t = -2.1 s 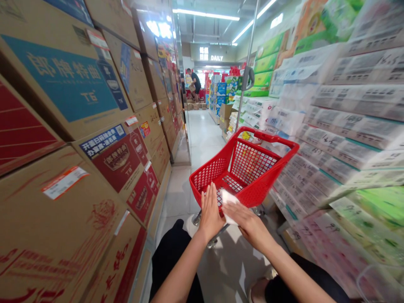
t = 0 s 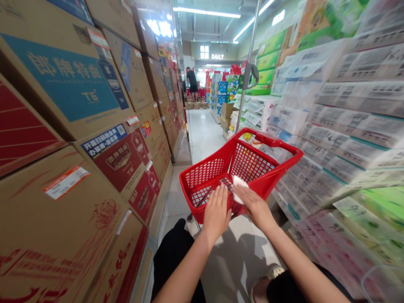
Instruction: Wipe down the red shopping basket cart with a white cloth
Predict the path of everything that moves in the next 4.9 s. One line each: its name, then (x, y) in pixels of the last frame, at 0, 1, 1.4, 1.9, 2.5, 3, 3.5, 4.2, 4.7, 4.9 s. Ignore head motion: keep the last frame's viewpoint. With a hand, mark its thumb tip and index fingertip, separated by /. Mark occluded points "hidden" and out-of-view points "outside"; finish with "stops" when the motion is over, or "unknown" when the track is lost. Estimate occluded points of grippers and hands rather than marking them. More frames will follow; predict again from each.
white cloth: (239, 188) (248, 185) (257, 180) (260, 177) (265, 172) (265, 172) (278, 163) (296, 159) (299, 159) (279, 165)
left hand: (229, 210)/(229, 188) (245, 199)/(243, 178) (248, 203)/(247, 182) (249, 203)/(248, 182) (250, 205)/(249, 182) (250, 205)/(247, 183) (251, 205)/(248, 183) (231, 191)/(234, 176) (257, 189)/(259, 168) (255, 191)/(261, 169)
right hand: (247, 203)/(233, 189) (255, 200)/(242, 188) (265, 193)/(252, 180) (267, 190)/(255, 177) (271, 186)/(258, 174) (270, 187)/(258, 174) (281, 175)/(271, 165) (296, 171)/(285, 160) (298, 172)/(285, 160) (285, 177)/(271, 167)

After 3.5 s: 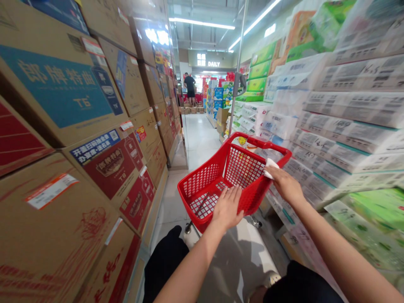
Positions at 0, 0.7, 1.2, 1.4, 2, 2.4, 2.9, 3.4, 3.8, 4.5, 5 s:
red shopping basket cart: (227, 183) (228, 177) (226, 178) (226, 178) (223, 181) (223, 178) (226, 178) (225, 179) (225, 181) (222, 183) (218, 185)
white cloth: (271, 167) (287, 163) (290, 163) (271, 170) (290, 165) (273, 172) (277, 174) (282, 178) (284, 171) (293, 165) (276, 171)
left hand: (244, 210)/(241, 188) (225, 196)/(228, 180) (250, 194)/(252, 173) (248, 196)/(254, 174) (238, 193)/(247, 176) (251, 193)/(258, 173) (252, 196)/(261, 175) (250, 198)/(260, 176) (251, 199)/(260, 176) (249, 203)/(258, 180) (231, 197)/(243, 181)
right hand: (274, 179)/(264, 169) (287, 175)/(277, 164) (289, 176)/(277, 164) (277, 181)/(263, 171) (291, 176)/(281, 166) (278, 185)/(266, 173) (281, 189)/(271, 176) (276, 194)/(278, 178) (284, 186)/(274, 171) (302, 179)/(288, 169) (282, 179)/(270, 177)

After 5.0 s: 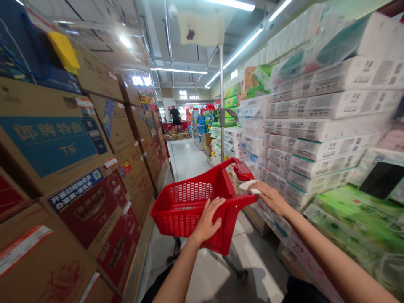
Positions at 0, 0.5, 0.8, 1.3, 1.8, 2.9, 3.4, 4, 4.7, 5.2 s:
red shopping basket cart: (203, 209) (206, 201) (215, 192) (224, 189) (228, 190) (220, 189) (220, 187) (220, 188) (219, 192) (214, 192)
white cloth: (250, 186) (243, 186) (251, 174) (257, 171) (254, 173) (252, 174) (252, 173) (254, 172) (250, 180) (245, 179)
left hand: (218, 219)/(225, 201) (228, 213)/(227, 194) (239, 201)/(233, 190) (241, 201)/(231, 182) (238, 198)/(230, 184) (230, 194)/(224, 176) (223, 192)/(222, 175) (222, 191)/(219, 176) (221, 178)/(219, 178) (236, 189)/(232, 180)
right hand: (255, 193)/(247, 192) (249, 199)/(237, 192) (256, 184)/(246, 177) (260, 180)/(249, 173) (255, 183)/(245, 174) (251, 186)/(243, 174) (253, 186)/(246, 173) (257, 184)/(251, 173) (251, 191)/(243, 182) (251, 186)/(244, 180)

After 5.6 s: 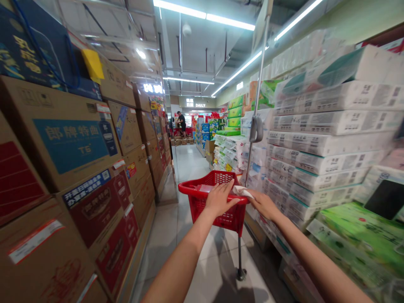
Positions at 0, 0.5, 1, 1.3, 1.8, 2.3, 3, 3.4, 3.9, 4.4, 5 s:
red shopping basket cart: (216, 200) (218, 200) (222, 199) (228, 197) (230, 198) (226, 196) (218, 194) (214, 194) (214, 195) (215, 197) (212, 199)
white cloth: (242, 191) (245, 195) (260, 203) (243, 191) (256, 191) (252, 186) (221, 189) (235, 182) (235, 185) (242, 185) (237, 190)
left hand: (240, 200)/(234, 181) (243, 200)/(237, 179) (226, 201)/(222, 182) (236, 202)/(231, 181) (228, 202)/(224, 182) (229, 202)/(227, 181) (218, 203)/(218, 180) (223, 205)/(222, 178) (220, 202)/(218, 178) (221, 208)/(217, 189) (229, 204)/(227, 188)
right hand: (248, 196)/(241, 191) (249, 206)/(240, 196) (263, 203)/(259, 198) (240, 201)/(234, 189) (250, 204)/(250, 189) (247, 197)/(246, 184) (221, 202)/(215, 190) (233, 193)/(229, 182) (232, 196)/(228, 186) (241, 197)/(237, 185) (236, 204)/(231, 191)

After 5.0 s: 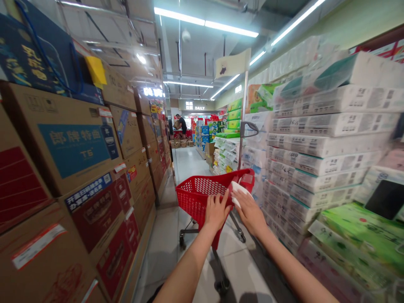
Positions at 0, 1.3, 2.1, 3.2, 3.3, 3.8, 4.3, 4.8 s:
red shopping basket cart: (213, 202) (226, 209) (227, 209) (226, 213) (224, 214) (219, 211) (217, 207) (220, 205)
white cloth: (237, 193) (246, 201) (231, 210) (223, 220) (222, 221) (220, 219) (225, 217) (245, 218)
left hand: (230, 207)/(228, 191) (230, 228)/(227, 210) (224, 237)/(225, 216) (211, 236)/(212, 220) (212, 238)/(211, 221) (217, 241)/(211, 217) (216, 241)/(209, 216) (222, 242)/(219, 219)
right hand: (237, 206)/(231, 194) (242, 210)/(237, 201) (233, 222)/(226, 212) (223, 235)/(215, 222) (226, 233)/(218, 222) (221, 232)/(214, 221) (222, 228)/(216, 220) (241, 230)/(236, 217)

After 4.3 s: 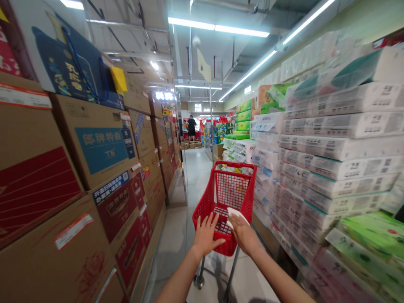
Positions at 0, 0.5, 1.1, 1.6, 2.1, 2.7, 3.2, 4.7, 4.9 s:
red shopping basket cart: (226, 207) (229, 205) (230, 204) (233, 204) (237, 208) (241, 212) (242, 211) (241, 217) (241, 215)
white cloth: (235, 217) (255, 219) (260, 218) (263, 221) (267, 222) (248, 216) (262, 221) (285, 236) (278, 237)
left hand: (225, 241)/(219, 215) (231, 242)/(229, 219) (238, 237)/(236, 212) (230, 231)/(236, 211) (231, 226)/(237, 208) (230, 223)/(237, 205) (233, 225)/(236, 206) (234, 232)/(233, 209) (234, 228)/(229, 204)
right hand: (231, 228)/(225, 220) (251, 232)/(246, 218) (256, 227)/(253, 217) (263, 235)/(258, 222) (266, 238)/(261, 221) (249, 229)/(243, 214) (265, 227)/(260, 213) (288, 245)/(283, 233) (281, 247)/(275, 231)

